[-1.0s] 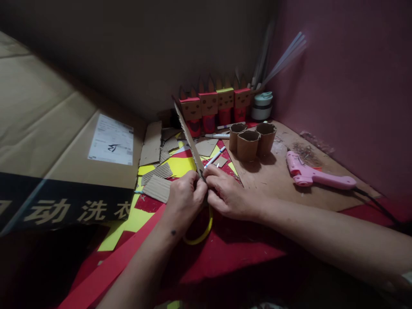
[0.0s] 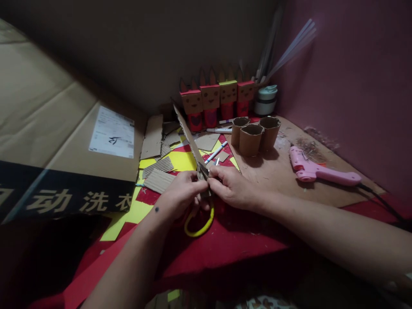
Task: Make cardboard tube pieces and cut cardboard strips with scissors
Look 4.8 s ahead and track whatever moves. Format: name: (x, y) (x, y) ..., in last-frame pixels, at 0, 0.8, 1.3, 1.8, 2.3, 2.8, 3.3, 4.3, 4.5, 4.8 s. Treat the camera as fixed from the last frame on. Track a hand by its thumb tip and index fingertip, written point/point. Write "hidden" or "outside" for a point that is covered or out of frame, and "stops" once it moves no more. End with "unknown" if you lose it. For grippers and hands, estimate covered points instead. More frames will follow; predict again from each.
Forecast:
left hand: (211, 187)/(212, 189) (216, 190)/(222, 188) (208, 193)/(209, 202) (211, 194)/(213, 201) (210, 194)/(210, 198) (206, 196)/(206, 203) (201, 196)/(206, 202) (207, 191)/(212, 194) (207, 186)/(209, 191) (203, 174)/(205, 174)
right hand: (210, 181)/(214, 187) (208, 179)/(212, 185) (208, 177)/(213, 183) (207, 181)/(213, 186) (208, 181)/(213, 186) (207, 180)/(215, 185) (205, 180)/(209, 187) (211, 178)/(214, 179) (206, 173)/(211, 174) (205, 170)/(210, 175)

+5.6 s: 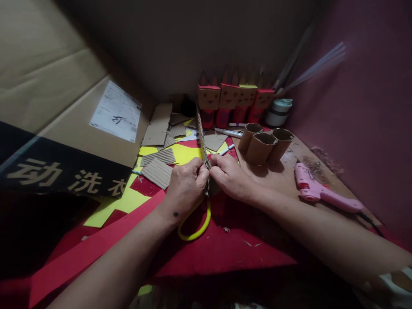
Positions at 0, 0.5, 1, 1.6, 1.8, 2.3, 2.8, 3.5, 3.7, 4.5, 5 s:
long corrugated cardboard strip: (203, 144) (205, 141) (204, 143) (204, 147) (205, 146) (204, 150) (204, 151) (206, 152) stops
left hand: (204, 168)/(201, 180) (207, 170)/(206, 181) (211, 172)/(207, 179) (210, 176)/(203, 179) (210, 174)/(205, 179) (202, 175)/(197, 177) (205, 175)/(201, 179) (206, 175)/(204, 177) (208, 173)/(206, 178) (211, 172)/(207, 179) (211, 174)/(208, 180)

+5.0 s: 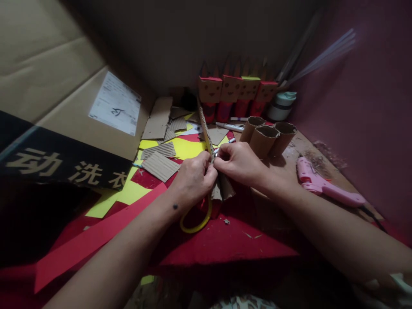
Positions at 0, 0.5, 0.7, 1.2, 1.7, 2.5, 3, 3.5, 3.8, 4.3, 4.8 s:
long corrugated cardboard strip: (208, 143) (207, 144) (207, 144) (208, 144) (208, 145) (210, 145) (207, 139) (205, 134) (207, 136) (204, 121) (204, 120)
left hand: (211, 167)/(208, 172) (213, 166)/(210, 172) (212, 166)/(211, 172) (212, 167)/(211, 172) (215, 166)/(214, 170) (215, 170)/(212, 168) (212, 169)/(208, 177) (210, 166)/(202, 174) (210, 168)/(202, 174) (207, 158)/(200, 166) (212, 159)/(206, 164)
right hand: (218, 161)/(222, 165) (219, 161)/(220, 163) (218, 160)/(221, 163) (219, 157)/(227, 164) (220, 159)/(224, 164) (219, 159)/(223, 164) (214, 160)/(219, 164) (214, 163)/(217, 168) (215, 164)/(213, 168) (204, 166)/(213, 171) (212, 162)/(213, 169)

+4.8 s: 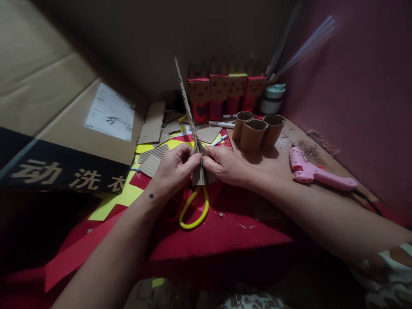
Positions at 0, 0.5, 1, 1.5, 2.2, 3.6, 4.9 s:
long corrugated cardboard strip: (191, 119) (189, 106) (185, 97) (191, 104) (193, 98) (196, 109) (196, 121)
left hand: (202, 156)/(197, 162) (208, 167)/(208, 165) (198, 164)/(199, 168) (199, 168)/(203, 169) (201, 160)/(198, 169) (202, 167)/(198, 170) (201, 169)/(197, 171)
right hand: (203, 159)/(204, 165) (202, 157)/(206, 162) (201, 161)/(199, 164) (204, 161)/(204, 168) (204, 160)/(202, 167) (205, 164)/(202, 164) (206, 167)/(200, 165)

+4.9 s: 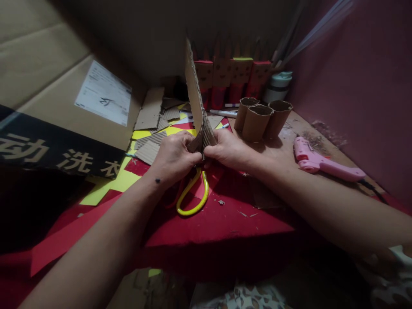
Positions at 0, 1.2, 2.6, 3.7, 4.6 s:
long corrugated cardboard strip: (196, 101) (198, 99) (160, 61) (170, 69) (172, 43)
left hand: (200, 155)/(196, 157) (201, 151)/(199, 151) (196, 141)/(195, 144) (193, 144)/(194, 148) (195, 143)/(200, 148)
right hand: (205, 153)/(199, 150) (208, 147)/(201, 134) unknown

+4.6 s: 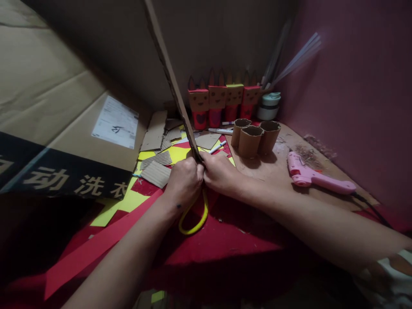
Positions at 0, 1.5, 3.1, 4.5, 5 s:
long corrugated cardboard strip: (174, 86) (187, 104) (182, 96) (195, 97) (185, 105)
left hand: (196, 164)/(200, 167) (196, 165)/(198, 169) (195, 163)/(197, 169) (196, 159)/(198, 156) (194, 161)/(193, 160)
right hand: (203, 169)/(197, 163) (205, 165)/(202, 169) (204, 164)/(196, 168) (204, 161)/(198, 162) (202, 157)/(207, 165)

